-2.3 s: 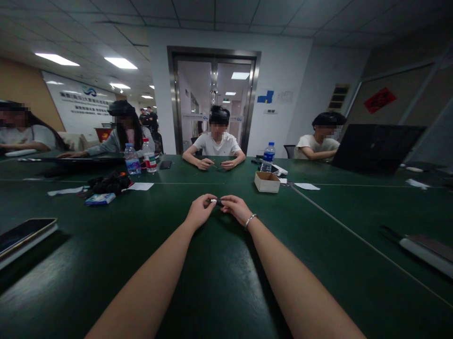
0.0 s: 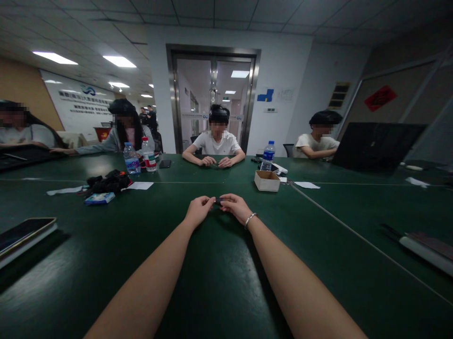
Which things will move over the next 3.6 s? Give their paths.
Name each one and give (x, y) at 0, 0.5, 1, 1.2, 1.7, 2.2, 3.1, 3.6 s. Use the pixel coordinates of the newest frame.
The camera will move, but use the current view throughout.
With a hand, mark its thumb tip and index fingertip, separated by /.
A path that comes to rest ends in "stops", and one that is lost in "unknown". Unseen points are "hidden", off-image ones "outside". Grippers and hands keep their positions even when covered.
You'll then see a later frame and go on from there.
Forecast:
left hand: (214, 198)/(213, 205) (214, 198)/(213, 206) (215, 198)/(213, 206) (215, 200)/(215, 202) (217, 201)/(221, 197) (215, 198)/(214, 202) (217, 200)/(215, 195) (214, 197)/(213, 203)
right hand: (221, 203)/(221, 198) (221, 207)/(221, 198) (221, 208)/(222, 198) (220, 205)/(222, 198) (224, 193)/(223, 201) (220, 204)/(220, 198) (222, 195)/(221, 201) (218, 207)/(217, 201)

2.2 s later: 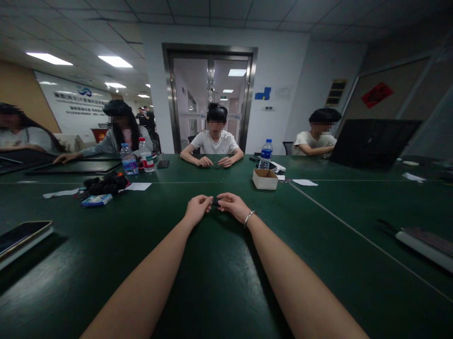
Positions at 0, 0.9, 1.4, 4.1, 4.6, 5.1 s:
small black USB drive: (215, 201) (218, 200) (214, 201) hidden hidden (122, 245)

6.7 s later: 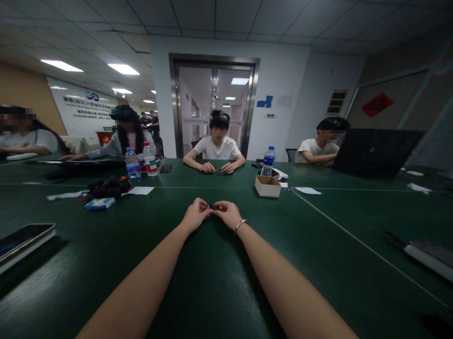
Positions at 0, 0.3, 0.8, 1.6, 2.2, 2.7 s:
left hand: (212, 210)/(208, 205) (212, 210)/(209, 208) (211, 209)/(210, 207) (213, 209)/(211, 209) (210, 203)/(210, 209) (208, 201)/(209, 211)

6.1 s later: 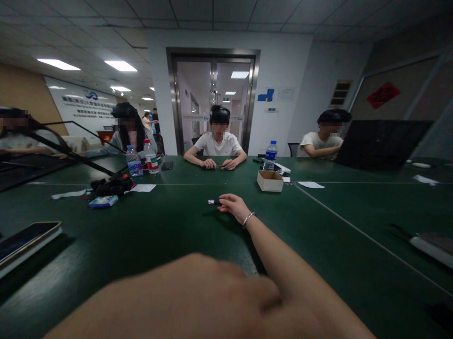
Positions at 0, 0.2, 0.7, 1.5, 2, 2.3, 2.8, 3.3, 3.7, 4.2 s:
left hand: outside/(225, 306) (226, 210)/(216, 195) (213, 202)/(212, 203) (212, 202)/(211, 201) (211, 201)/(212, 200) (211, 201)/(213, 200) (211, 202)/(212, 200) (212, 205)/(213, 199) stops

